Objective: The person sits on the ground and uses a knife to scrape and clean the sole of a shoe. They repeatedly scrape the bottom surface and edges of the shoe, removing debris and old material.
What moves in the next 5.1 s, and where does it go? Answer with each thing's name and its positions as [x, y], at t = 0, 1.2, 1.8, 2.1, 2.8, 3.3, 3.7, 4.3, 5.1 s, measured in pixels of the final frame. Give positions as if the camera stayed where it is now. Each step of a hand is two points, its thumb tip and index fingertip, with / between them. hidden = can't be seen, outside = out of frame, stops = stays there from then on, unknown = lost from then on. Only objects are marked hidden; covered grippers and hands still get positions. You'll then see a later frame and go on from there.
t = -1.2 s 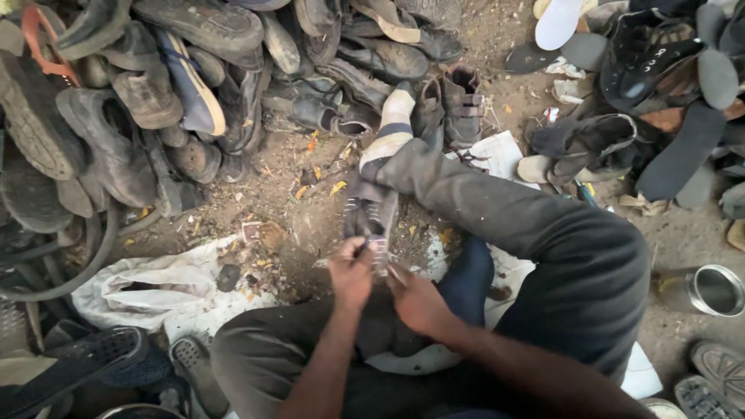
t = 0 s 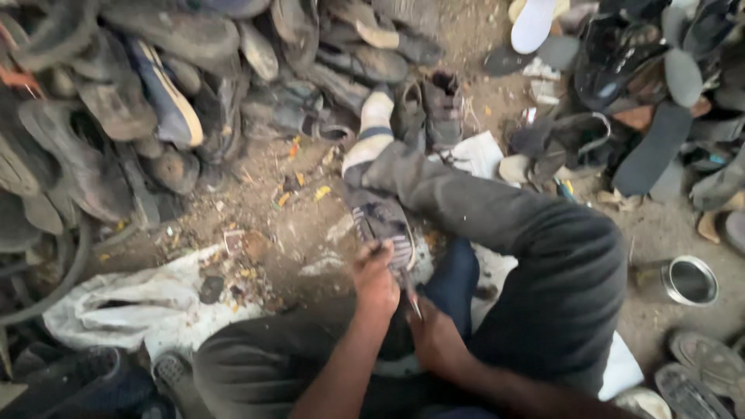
grey slip-on shoe with striped fabric: [382, 227] [391, 233] [319, 207] [314, 204] [324, 257] [302, 246] [304, 248] stops
small knife: [412, 298] [421, 294] [389, 233] [387, 247] [393, 244] [369, 227] [367, 234] [364, 237] [363, 268]
left hand: [385, 246]/[380, 244] [400, 276]/[403, 260] [364, 221]/[357, 219] [357, 221]/[351, 219] [362, 215]/[351, 221] [347, 226]/[342, 223] [340, 223]/[342, 222] [338, 223]/[338, 218] [322, 225]/[321, 218]
right hand: [409, 307]/[408, 295] [423, 304]/[424, 303] [391, 244]/[391, 236] [396, 266]/[396, 256] [389, 250]/[388, 248] [368, 247]/[367, 239] [372, 249]/[372, 242] [362, 253]/[364, 247] [370, 281]/[360, 260]

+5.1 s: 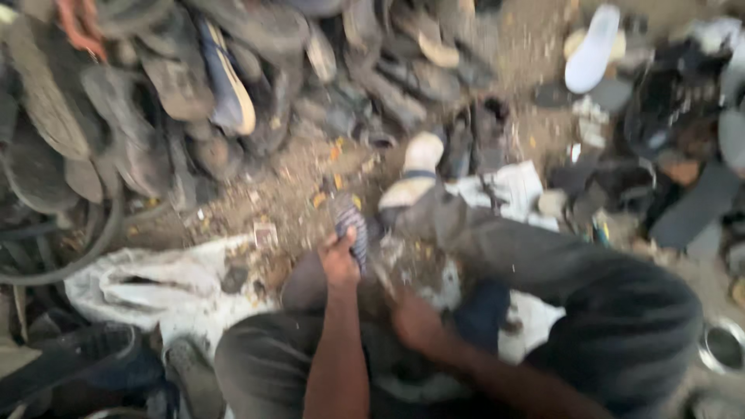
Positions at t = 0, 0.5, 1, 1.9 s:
grey slip-on shoe with striped fabric: [327, 256] [332, 247] [346, 253] [347, 244]
left hand: [352, 232]/[352, 225] [355, 212]/[350, 211] [396, 233]/[375, 232] [372, 245]/[367, 241]
right hand: [390, 297]/[383, 274] [403, 306]/[403, 303] [433, 301]/[439, 301] [393, 272]/[391, 255]

